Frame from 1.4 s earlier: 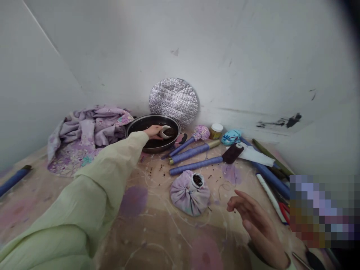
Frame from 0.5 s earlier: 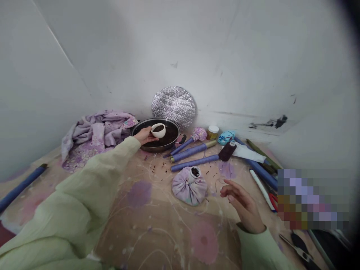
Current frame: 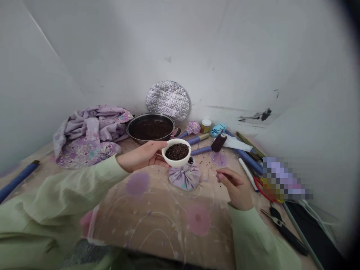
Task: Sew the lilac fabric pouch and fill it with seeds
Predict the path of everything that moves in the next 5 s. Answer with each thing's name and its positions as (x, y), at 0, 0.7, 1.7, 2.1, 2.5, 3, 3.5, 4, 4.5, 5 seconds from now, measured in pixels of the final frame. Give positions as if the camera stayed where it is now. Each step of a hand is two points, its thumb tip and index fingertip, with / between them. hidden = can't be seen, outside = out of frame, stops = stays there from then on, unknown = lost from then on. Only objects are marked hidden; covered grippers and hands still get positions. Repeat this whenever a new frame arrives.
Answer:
small white cup: (177, 153) (185, 177) (164, 203) (185, 194) (225, 176) (228, 168) stops
thin toothpick: (214, 173) (205, 173) hidden hidden hidden hidden hidden hidden hidden hidden
left hand: (169, 145)/(177, 147) (177, 167)/(186, 167) (155, 194)/(165, 187) (178, 188)/(184, 182) (189, 179)/(188, 166) (190, 170)/(191, 161) (190, 170)/(190, 159) (190, 171)/(188, 160) (186, 174)/(185, 161) (184, 169)/(185, 168)
right hand: (218, 176)/(217, 173) (212, 176)/(210, 178) (166, 170)/(163, 158) (182, 221)/(182, 176) (219, 186)/(224, 166) (221, 172)/(230, 161) (191, 166)/(193, 152) (189, 164)/(190, 151) (186, 167)/(188, 163) (189, 167)/(190, 165)

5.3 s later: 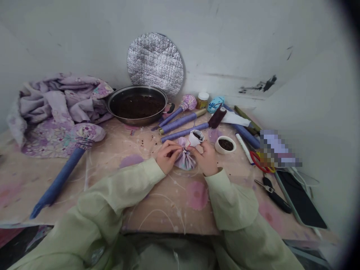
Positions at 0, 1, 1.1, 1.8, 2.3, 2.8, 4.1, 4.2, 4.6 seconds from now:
rolled white paper funnel: (195, 139) (191, 141) (190, 144) (189, 148) (186, 140) (192, 134) (197, 138) (197, 138) (201, 137)
lilac fabric pouch: (185, 158) (186, 160) (185, 162) (186, 165) (185, 166) (188, 160) (189, 161) (189, 161) (190, 157)
left hand: (181, 150)/(183, 149) (181, 149)/(183, 148) (181, 150)/(183, 147) (191, 162)/(188, 144) (194, 147)/(189, 140) (203, 143)/(196, 138) (187, 149)/(189, 147) (186, 151)/(188, 151) (187, 144)/(189, 148)
right hand: (188, 145)/(191, 145) (188, 151)/(189, 145) (188, 151)/(188, 146) (186, 153)/(187, 148) (182, 163)/(185, 147) (191, 154)/(191, 147) (191, 147)/(192, 143) stops

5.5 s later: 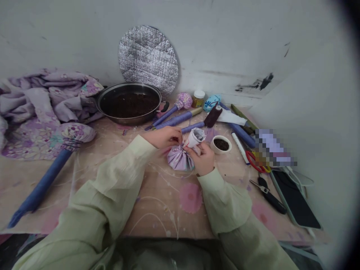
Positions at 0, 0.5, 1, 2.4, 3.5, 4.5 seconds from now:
rolled white paper funnel: (195, 138) (199, 136) (195, 138) (190, 139) (189, 130) (189, 130)

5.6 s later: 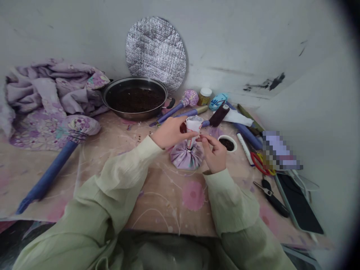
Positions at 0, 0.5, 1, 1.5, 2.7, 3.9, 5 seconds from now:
rolled white paper funnel: (193, 126) (188, 117) (198, 136) (191, 143) (189, 147) (192, 149) (192, 150)
left hand: (198, 134)/(189, 130) (192, 124)/(188, 119) (200, 151)/(205, 136) (208, 153)/(200, 142) (191, 154)/(191, 150) (191, 154)/(193, 148) (195, 162)/(204, 153)
right hand: (204, 139)/(200, 137) (206, 139)/(202, 135) (207, 139)/(204, 134) (207, 139)/(204, 134) (196, 158)/(188, 159) (184, 161)/(187, 152) (179, 166)/(187, 160)

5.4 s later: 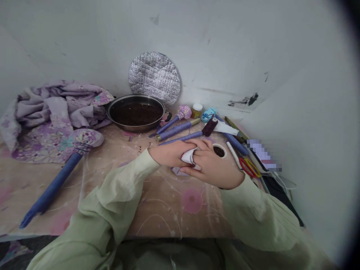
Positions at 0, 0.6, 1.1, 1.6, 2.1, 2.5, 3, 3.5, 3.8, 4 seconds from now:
rolled white paper funnel: (189, 157) (189, 156) (186, 152) (184, 145) (178, 133) (178, 134) (178, 134) (178, 137) (181, 137) (184, 136)
thin toothpick: hidden hidden hidden hidden (190, 149) (189, 148) (190, 149) (191, 148) (197, 149) (200, 149)
left hand: (192, 168)/(197, 159) (190, 164)/(196, 157) (192, 163)/(192, 157) (198, 159)/(195, 148) (178, 122)/(180, 124) (175, 127)/(180, 127) (176, 127)/(186, 126) (175, 132)/(181, 130) (176, 129)/(183, 130) (178, 127)/(183, 128)
right hand: (180, 169)/(187, 165) (180, 169)/(185, 164) (201, 165)/(197, 162) (209, 153)/(207, 155) (193, 150)/(191, 149) (192, 151)/(191, 145) (195, 153)/(190, 152) (196, 152)/(192, 150) (200, 154)/(197, 151) (201, 154)/(199, 151)

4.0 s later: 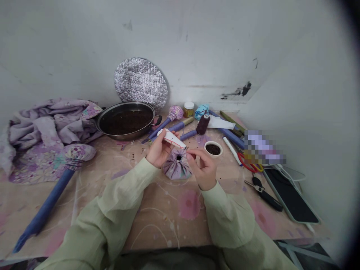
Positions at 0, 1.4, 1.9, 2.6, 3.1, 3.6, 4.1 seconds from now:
rolled white paper funnel: (172, 139) (173, 138) (175, 143) (176, 143) (187, 154) (188, 160) (201, 169)
thin toothpick: (187, 151) (195, 149) (194, 153) (196, 155) hidden hidden hidden
left hand: (165, 131)/(170, 131) (177, 137)/(176, 138) (178, 142)/(179, 143) (183, 149)/(180, 140) (194, 165)/(193, 159) (193, 167)/(196, 162) (199, 175)/(204, 160)
right hand: (189, 156)/(186, 154) (213, 149)/(208, 155) (212, 151)/(206, 156) (204, 152)/(202, 156) (194, 160)/(192, 152) unknown

